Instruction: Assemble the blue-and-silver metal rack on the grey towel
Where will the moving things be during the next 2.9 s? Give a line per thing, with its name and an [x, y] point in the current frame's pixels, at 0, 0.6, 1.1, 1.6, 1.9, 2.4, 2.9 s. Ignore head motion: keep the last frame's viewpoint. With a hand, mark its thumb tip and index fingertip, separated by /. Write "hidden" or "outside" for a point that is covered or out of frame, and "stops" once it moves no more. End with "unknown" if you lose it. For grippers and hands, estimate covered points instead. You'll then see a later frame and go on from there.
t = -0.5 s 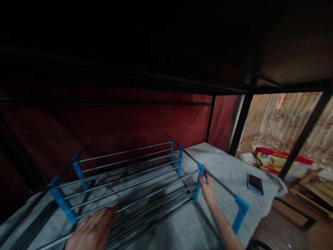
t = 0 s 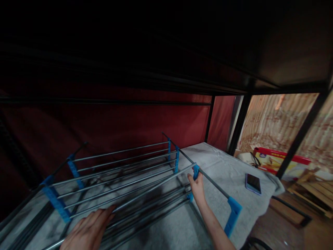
left hand: [108, 219]/[115, 208] [100, 222]/[111, 216] [97, 222]/[112, 210] [104, 218]/[113, 209] [106, 216]/[116, 208] [97, 219]/[114, 205] [99, 219]/[115, 207]

